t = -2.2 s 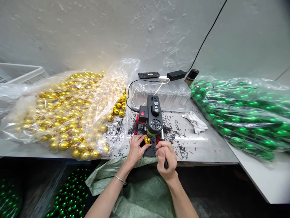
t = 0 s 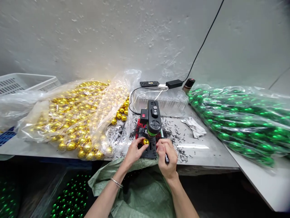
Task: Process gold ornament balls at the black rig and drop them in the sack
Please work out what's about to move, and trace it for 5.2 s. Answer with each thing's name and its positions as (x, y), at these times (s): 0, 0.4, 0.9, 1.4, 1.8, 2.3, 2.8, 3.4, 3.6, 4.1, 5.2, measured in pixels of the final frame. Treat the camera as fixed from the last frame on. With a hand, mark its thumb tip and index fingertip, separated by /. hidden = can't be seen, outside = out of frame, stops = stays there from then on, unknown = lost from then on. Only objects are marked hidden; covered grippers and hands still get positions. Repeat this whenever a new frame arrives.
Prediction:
gold ornament ball: (146, 142) (148, 142) (148, 142) (147, 144) (147, 164) hidden hidden hidden hidden hidden hidden
gold ornament ball: hidden hidden hidden hidden hidden (129, 124) (146, 141) (148, 143) (148, 142) (149, 152) hidden
left hand: (147, 145)/(145, 139) (148, 145)/(148, 139) (149, 145)/(148, 139) (148, 148)/(148, 141) (124, 125)/(127, 120) (131, 124)/(131, 121) (147, 144)/(146, 137) (150, 146)/(148, 139) (150, 146)/(148, 139) (141, 157)/(147, 147) (145, 143)/(145, 139)
right hand: (161, 146)/(157, 154) (161, 146)/(157, 153) (159, 152)/(154, 155) (163, 143)/(159, 152) (161, 145)/(157, 153) (162, 144)/(158, 152) (163, 143)/(160, 151) (159, 152)/(154, 156) (158, 152)/(154, 156) (162, 145)/(159, 154) (161, 148)/(157, 155)

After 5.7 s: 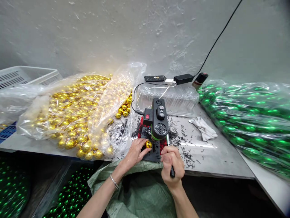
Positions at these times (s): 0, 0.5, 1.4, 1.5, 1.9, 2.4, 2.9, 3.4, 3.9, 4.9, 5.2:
gold ornament ball: (149, 145) (151, 143) (151, 144) (151, 143) (148, 148) (129, 166) hidden hidden hidden hidden hidden
gold ornament ball: hidden hidden hidden hidden hidden hidden (133, 131) (141, 141) (148, 142) (151, 143) (151, 143)
black-handled press lever: (172, 168) (170, 169) (166, 167) (164, 164) (179, 162) (173, 165) (173, 166) (173, 167) (180, 162) (166, 166) (163, 164)
left hand: (150, 148)/(150, 140) (153, 147)/(152, 141) (153, 148)/(152, 141) (152, 148)/(152, 141) (149, 154)/(151, 145) (118, 119)/(121, 113) (133, 130)/(135, 128) (143, 139)/(141, 136) (151, 143)/(147, 139) (152, 146)/(151, 140) (151, 147)/(151, 140)
right hand: (166, 155)/(162, 163) (165, 157)/(161, 163) (163, 159)/(158, 162) (161, 159)/(157, 162) (172, 148)/(167, 160) (168, 152)/(163, 162) (168, 153)/(162, 162) (167, 154)/(163, 163) (172, 146)/(168, 158) (163, 158)/(158, 162) (161, 159)/(156, 161)

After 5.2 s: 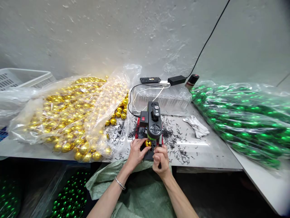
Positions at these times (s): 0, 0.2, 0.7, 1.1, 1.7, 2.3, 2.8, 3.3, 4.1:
gold ornament ball: (148, 143) (149, 144) (135, 180) hidden hidden hidden hidden hidden hidden
gold ornament ball: hidden hidden hidden (119, 123) (141, 143) (149, 144) (149, 142) (148, 144) (133, 182)
black-handled press lever: (160, 162) (167, 164) (170, 161) (169, 162) (170, 163) (169, 163) (164, 164) (170, 163) (169, 161)
left hand: (149, 146)/(148, 140) (149, 146)/(148, 139) (121, 130)/(123, 124) (124, 121)/(122, 120) (142, 142)/(142, 136) (150, 146)/(148, 140) (150, 146)/(148, 140) (150, 146)/(148, 140) (112, 122)/(114, 121)
right hand: (159, 157)/(154, 160) (163, 152)/(159, 159) (164, 150)/(160, 158) (164, 150)/(159, 159) (164, 151)/(159, 159) (163, 152)/(160, 160) (160, 157)/(155, 160) (166, 150)/(161, 159) (164, 150)/(160, 159)

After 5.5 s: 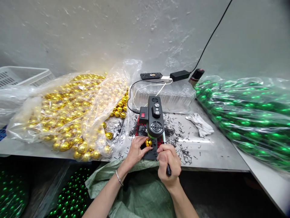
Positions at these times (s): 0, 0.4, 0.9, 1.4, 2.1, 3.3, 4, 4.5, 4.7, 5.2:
gold ornament ball: (149, 142) (148, 142) (148, 144) (143, 181) hidden hidden hidden hidden hidden hidden
gold ornament ball: (109, 136) (109, 136) (109, 136) (121, 138) (140, 143) (148, 141) (145, 158) hidden hidden hidden
black-handled press lever: (168, 167) (164, 166) (164, 166) (170, 163) (169, 165) (163, 165) (173, 162) (169, 165) stops
left hand: (151, 145)/(150, 139) (152, 146)/(150, 141) (151, 145)/(149, 138) (121, 140)/(122, 132) (144, 143)/(143, 136) (151, 145)/(149, 140) (147, 163)/(147, 147) (124, 117)/(127, 112) (123, 117)/(123, 115) (145, 145)/(145, 136)
right hand: (162, 154)/(157, 161) (160, 158)/(155, 160) (161, 156)/(156, 160) (164, 149)/(160, 160) (164, 151)/(159, 160) (160, 157)/(154, 160) (166, 148)/(162, 159) (164, 150)/(158, 160) stops

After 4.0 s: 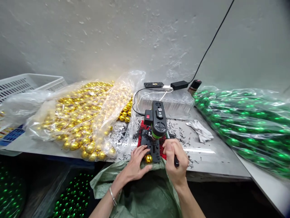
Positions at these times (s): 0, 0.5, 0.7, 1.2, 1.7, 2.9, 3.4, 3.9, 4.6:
gold ornament ball: hidden hidden hidden (147, 145) (150, 144) (151, 145) (145, 161) hidden hidden
gold ornament ball: hidden (113, 128) (113, 128) (113, 128) (113, 128) (113, 128) (113, 128) (122, 128) (147, 142)
black-handled press lever: (175, 158) (171, 161) (171, 161) (171, 162) (171, 162) (164, 163) (174, 159) (171, 160) (171, 161)
left hand: (150, 165)/(150, 149) (129, 121)/(132, 117) (128, 121)/(128, 119) (148, 147)/(148, 139) (152, 147)/(152, 142) (153, 149)/(152, 142) (139, 151)/(139, 141) (126, 126)/(125, 127) (149, 144)/(147, 139)
right hand: (169, 146)/(165, 155) (166, 149)/(162, 157) (166, 150)/(162, 158) (166, 151)/(161, 158) (165, 151)/(162, 159) (162, 156)/(157, 160) (168, 146)/(164, 156) (167, 149)/(162, 157) (166, 150)/(162, 158)

